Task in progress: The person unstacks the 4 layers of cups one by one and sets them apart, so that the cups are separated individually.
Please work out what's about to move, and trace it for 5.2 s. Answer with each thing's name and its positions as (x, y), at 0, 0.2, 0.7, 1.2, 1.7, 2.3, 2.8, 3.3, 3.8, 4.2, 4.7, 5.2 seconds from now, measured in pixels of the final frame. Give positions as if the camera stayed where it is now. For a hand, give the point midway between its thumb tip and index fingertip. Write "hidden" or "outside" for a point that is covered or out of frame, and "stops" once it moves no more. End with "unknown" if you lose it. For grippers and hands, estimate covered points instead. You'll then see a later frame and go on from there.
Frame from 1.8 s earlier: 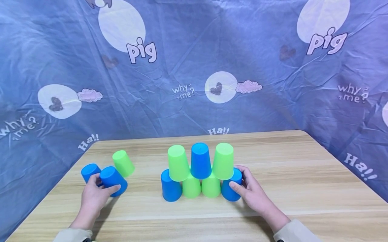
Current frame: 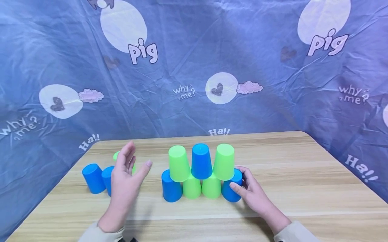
green plastic cup: (179, 163) (179, 163) (179, 163) (179, 163) (179, 163) (172, 160) (149, 159) (128, 161) (133, 169) stops
left hand: (143, 152) (151, 152) (170, 156) (176, 155) (180, 159) (174, 157) (148, 156) (127, 159) (132, 165) (135, 165) (135, 168) unknown

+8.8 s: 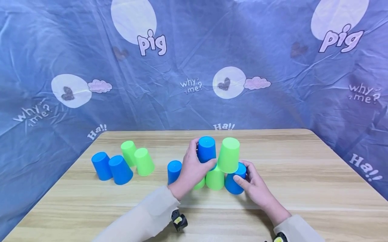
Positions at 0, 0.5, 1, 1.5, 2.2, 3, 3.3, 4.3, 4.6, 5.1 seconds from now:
blue plastic cup: (207, 153) (205, 152) (200, 150) (189, 150) (166, 151) (129, 154) (111, 157) (80, 173) (80, 177) (85, 182)
left hand: (213, 149) (211, 147) (206, 146) (195, 146) (170, 147) (131, 150) (111, 152) (75, 169) (76, 173) (82, 179)

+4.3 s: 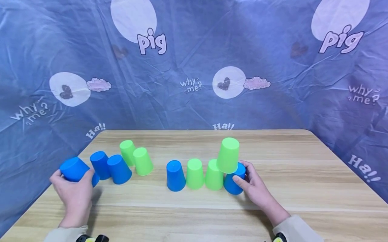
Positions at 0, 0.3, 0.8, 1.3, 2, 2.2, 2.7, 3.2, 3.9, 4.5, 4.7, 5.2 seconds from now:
blue plastic cup: (79, 172) (79, 176) (84, 181) (85, 182) (79, 183) stops
left hand: (74, 169) (74, 173) (81, 179) (80, 178) (110, 149) (127, 150) (177, 161) (207, 156) (233, 147) (240, 145) (239, 145) (237, 143)

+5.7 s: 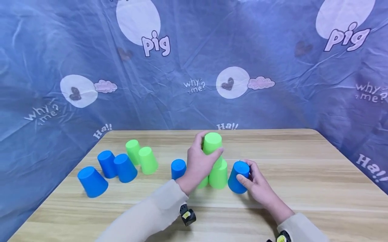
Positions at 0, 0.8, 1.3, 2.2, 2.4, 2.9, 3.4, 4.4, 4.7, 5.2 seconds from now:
green plastic cup: (213, 150) (178, 149) (149, 156) (116, 180) (115, 183) (113, 188) stops
left hand: (221, 139) (181, 139) (148, 145) (113, 171) (112, 174) (109, 181) (110, 181) (127, 165) (143, 162) (169, 163)

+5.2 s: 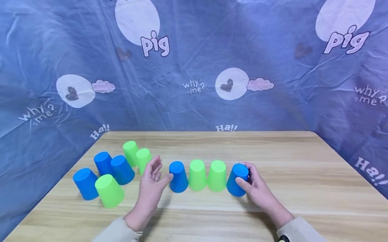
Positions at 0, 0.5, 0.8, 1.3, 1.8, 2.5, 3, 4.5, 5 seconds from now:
blue plastic cup: (178, 177) (178, 177) (178, 177) (179, 177) (176, 176) (161, 176) (147, 178) (139, 179) (139, 179)
left hand: (167, 165) (177, 169) (179, 171) (183, 170) (181, 169) (164, 168) (149, 170) (137, 158) (160, 148)

